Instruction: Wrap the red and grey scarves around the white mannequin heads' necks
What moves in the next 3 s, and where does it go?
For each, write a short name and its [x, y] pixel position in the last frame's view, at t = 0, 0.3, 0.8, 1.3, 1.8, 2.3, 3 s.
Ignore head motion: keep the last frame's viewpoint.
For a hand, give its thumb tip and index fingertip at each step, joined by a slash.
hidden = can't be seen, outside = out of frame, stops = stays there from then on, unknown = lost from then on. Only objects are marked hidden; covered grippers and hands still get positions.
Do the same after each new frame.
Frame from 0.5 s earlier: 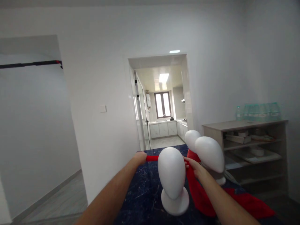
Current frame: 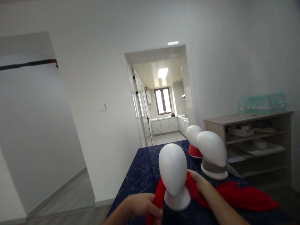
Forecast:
long red scarf: [195, 191] [192, 190] [186, 196] [182, 193] [184, 196] [182, 199] [178, 202]
left hand: [160, 217]/[159, 224] [193, 213]/[193, 200] [192, 191]/[189, 192] [190, 194]/[186, 190] [183, 196]/[186, 193] [176, 205]/[178, 192] [165, 209]/[170, 209]
right hand: [181, 170]/[184, 175] [182, 170]/[185, 177] [195, 184]/[196, 184] [186, 198]/[184, 199] [198, 189]/[193, 187] [198, 188]/[193, 186] [197, 186]/[192, 185]

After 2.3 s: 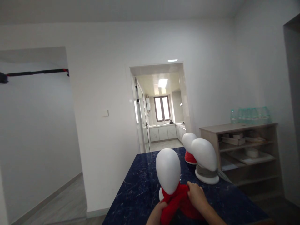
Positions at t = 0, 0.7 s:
left hand: [171, 206]/[173, 194] [161, 207]/[166, 208]

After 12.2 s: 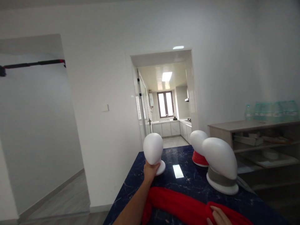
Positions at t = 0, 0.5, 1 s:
white mannequin head: [154, 152] [145, 153] [137, 155]

